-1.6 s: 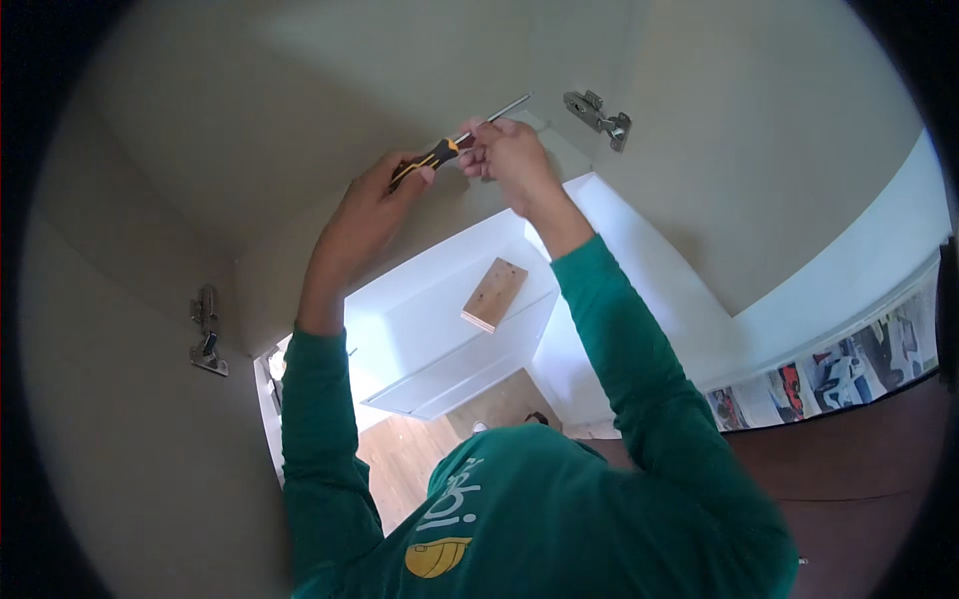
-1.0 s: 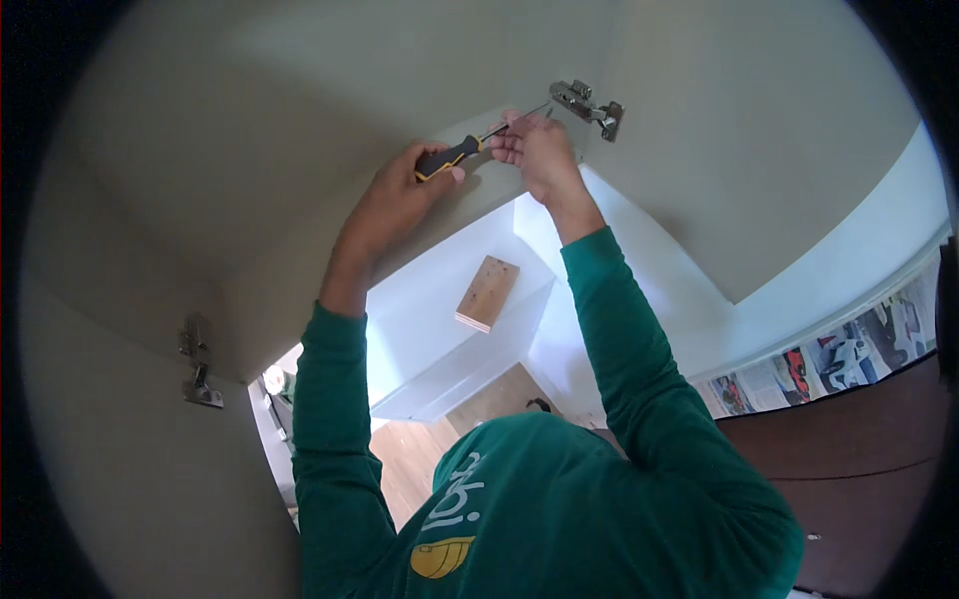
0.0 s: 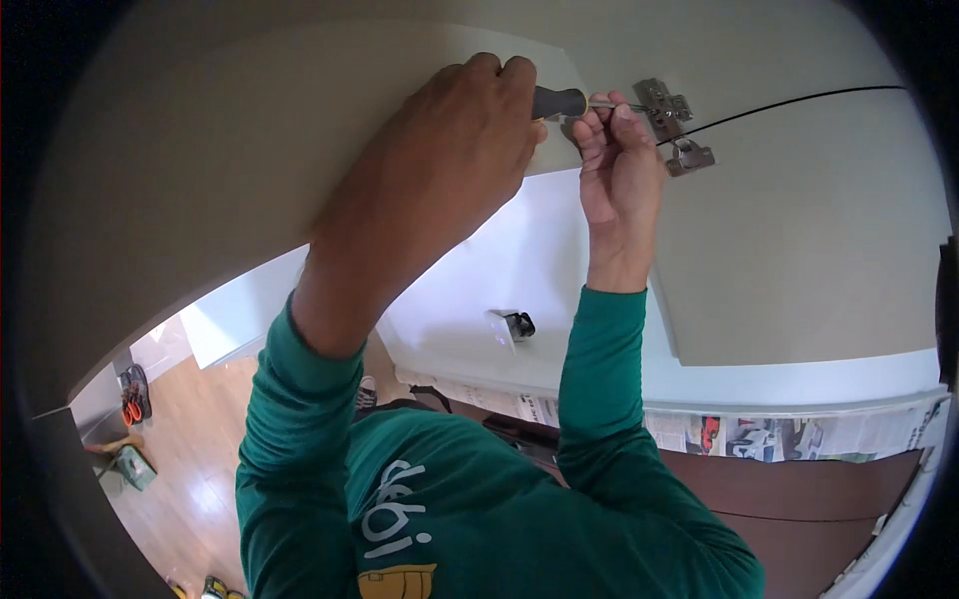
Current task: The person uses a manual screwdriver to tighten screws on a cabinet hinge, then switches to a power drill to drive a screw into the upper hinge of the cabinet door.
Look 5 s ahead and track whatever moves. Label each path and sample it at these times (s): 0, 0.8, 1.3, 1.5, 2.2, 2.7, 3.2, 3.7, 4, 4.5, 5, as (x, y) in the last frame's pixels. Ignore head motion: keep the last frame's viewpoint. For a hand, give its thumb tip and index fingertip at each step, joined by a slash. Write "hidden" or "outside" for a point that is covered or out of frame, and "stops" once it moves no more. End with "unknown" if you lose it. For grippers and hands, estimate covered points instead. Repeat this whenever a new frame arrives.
black and yellow screwdriver: (574, 103) (576, 101) (578, 100) (572, 97) (571, 90) (578, 95) (566, 83) (560, 78) (565, 87) (566, 59) (616, 88)
left hand: (527, 129)/(512, 93) (503, 143)/(483, 109) (522, 122)/(505, 92) (524, 112)/(512, 79) (536, 69)/(485, 57) (564, 102)/(496, 82) (527, 102)/(501, 57) (557, 115)/(521, 63) (579, 79)/(524, 109) (633, 121)/(571, 95) (636, 125)/(615, 79)
right hand: (626, 108)/(609, 95) (634, 111)/(613, 99) (622, 101)/(590, 96) (617, 98)/(588, 96) (599, 90)/(579, 84) (606, 94)/(588, 87) (610, 85)/(591, 74) (617, 88)/(598, 76) (617, 91)/(601, 82) (625, 91)/(613, 77) (638, 99)/(629, 85)

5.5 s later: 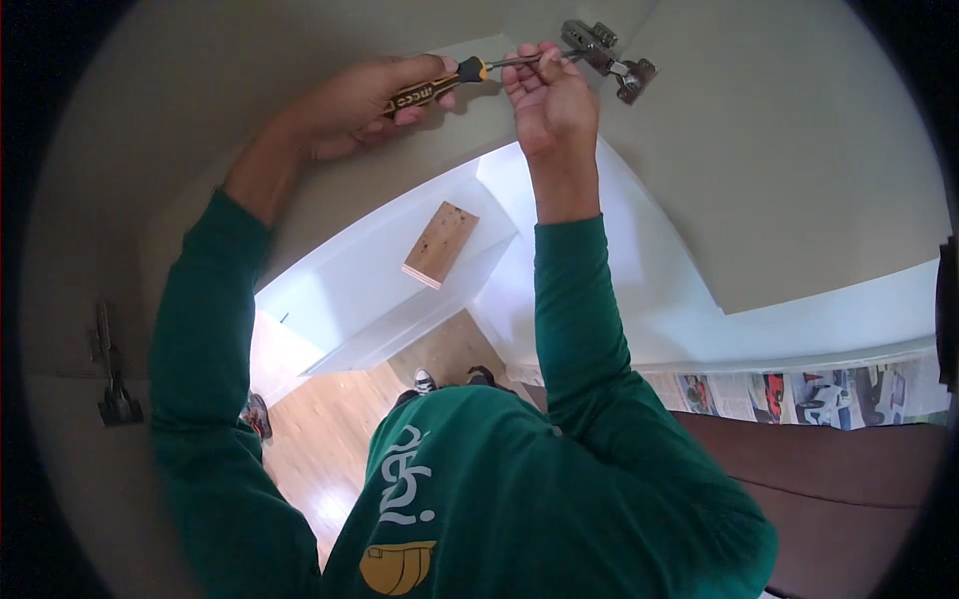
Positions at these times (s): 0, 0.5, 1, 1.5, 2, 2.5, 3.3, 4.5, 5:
black and yellow screwdriver: (475, 70) (482, 76) (471, 86) (467, 86) (471, 92) (472, 87) (277, 133) (266, 137) (274, 143)
left hand: (447, 60)/(443, 99) (473, 67)/(455, 119) (476, 102)/(446, 102) (463, 99)/(437, 97) (471, 75)/(454, 117) (485, 92)/(447, 110) (282, 148)/(261, 137) (232, 128)/(217, 116) (236, 128)/(213, 122)
right hand: (556, 49)/(542, 48) (565, 49)/(548, 44) (558, 59)/(542, 60) (551, 60)/(533, 58) (564, 56)/(548, 52) (555, 61)/(546, 56) (525, 430)/(517, 422) unknown

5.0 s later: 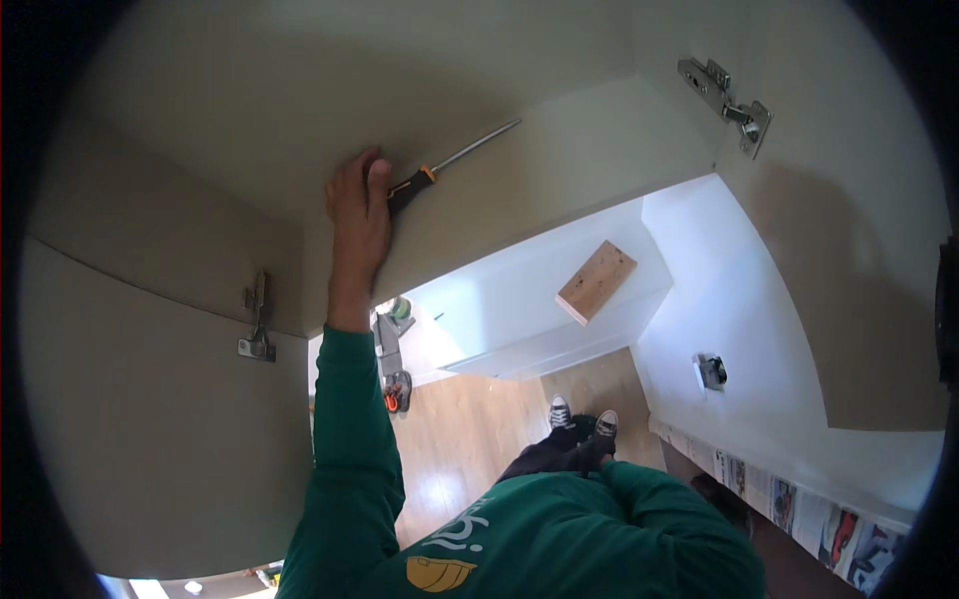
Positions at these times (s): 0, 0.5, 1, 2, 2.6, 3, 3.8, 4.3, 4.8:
left hand: (385, 164)/(371, 151) (440, 192)/(416, 167) (439, 193)/(413, 171) (434, 192)/(412, 174) (434, 198)/(413, 176) (436, 199)/(415, 176) (425, 193)/(406, 175) (424, 189)/(406, 168) (436, 191)/(417, 173)

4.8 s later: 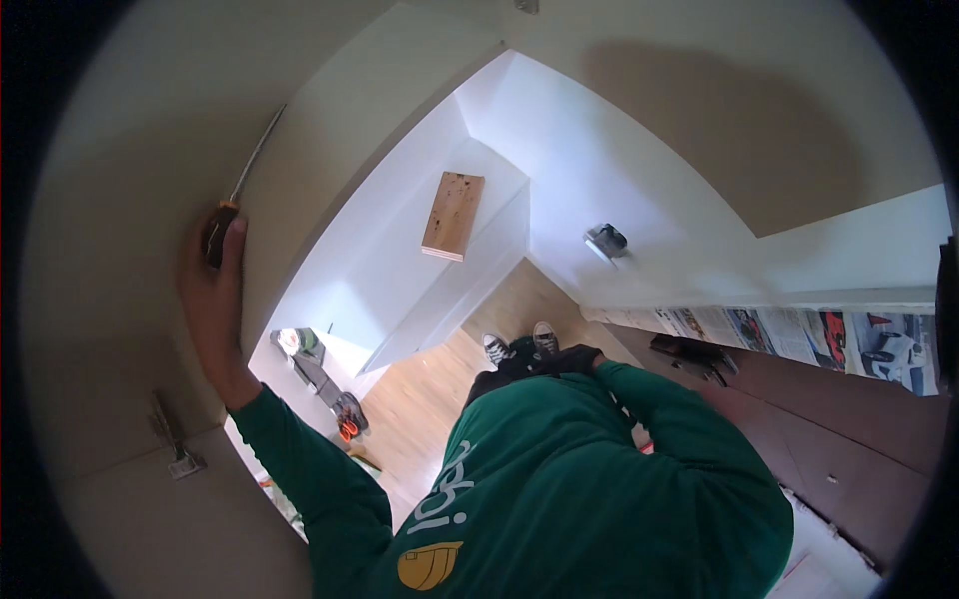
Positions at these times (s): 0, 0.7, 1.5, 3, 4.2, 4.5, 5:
black and yellow screwdriver: (228, 210) (226, 209) (200, 234) (206, 267) (635, 275) (602, 307) (483, 327)
small metal screw: hidden hidden (423, 295) hidden (428, 183) (419, 176) (363, 159)
left hand: (241, 220)/(222, 213) (236, 221)/(216, 213) (281, 266)/(255, 241) (408, 365)/(413, 358) (416, 195)/(418, 181) (416, 184)/(425, 166) (341, 151)/(359, 125)

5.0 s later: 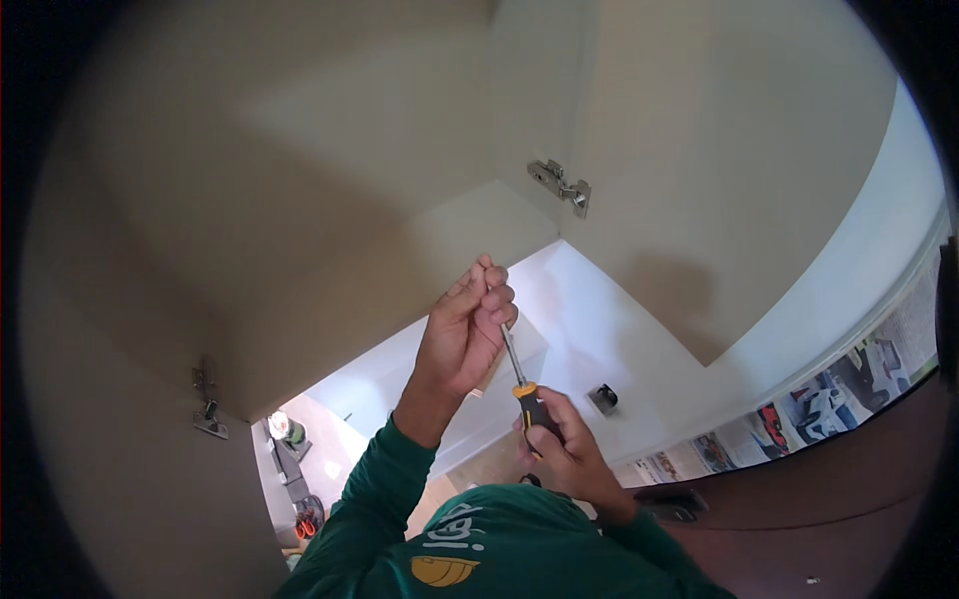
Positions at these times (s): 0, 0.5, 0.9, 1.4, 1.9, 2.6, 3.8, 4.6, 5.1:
black and yellow screwdriver: (526, 392) (497, 370) (419, 304) (370, 273) (366, 273) (375, 263) (478, 232) (482, 232) (464, 229)
small metal screw: (480, 279) (454, 254) (461, 167) (422, 156) hidden hidden hidden hidden hidden
left hand: (472, 269)/(487, 259) (444, 258)/(465, 255) (450, 166)/(467, 178) (410, 156)/(424, 169) (404, 175)/(408, 166) (376, 274)/(374, 273) (463, 249)/(454, 269) (473, 251)/(457, 252) (461, 235)/(453, 258)
right hand: (532, 435)/(531, 392) (501, 400)/(496, 373) (502, 247)/(499, 227) (431, 143)/(422, 134) (432, 154)/(424, 154) (473, 191)/(465, 193) (566, 192)/(555, 185) stops

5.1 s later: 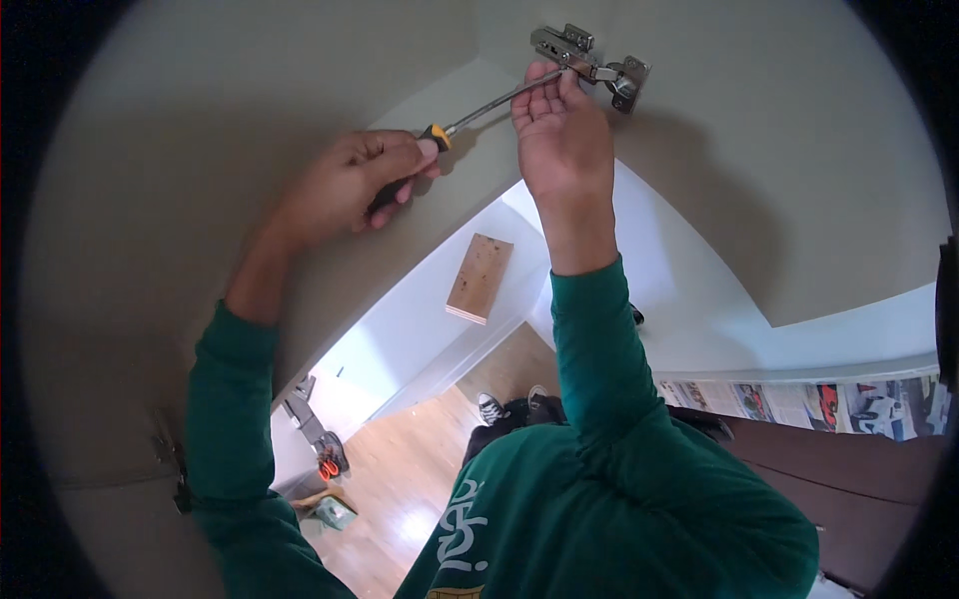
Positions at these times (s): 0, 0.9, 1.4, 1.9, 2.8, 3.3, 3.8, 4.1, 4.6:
black and yellow screwdriver: (436, 138) (430, 140) (434, 142) (439, 137) (449, 137) (452, 133) (454, 138) (450, 141) (430, 156)
left hand: (434, 150)/(425, 185) (430, 155)/(411, 164) (434, 159)/(416, 150) (432, 159)/(417, 141) (435, 168)/(435, 163) (427, 166)/(424, 177) (428, 162)/(420, 198) (427, 157)/(420, 196) (397, 116)/(393, 134)
right hand: (577, 73)/(558, 65) (572, 76)/(558, 68) (577, 76)/(566, 67) (567, 74)/(545, 65) (510, 82)/(484, 82) (518, 85)/(495, 77) (513, 83)/(495, 84) (513, 88)/(493, 91) (477, 90)/(454, 95)

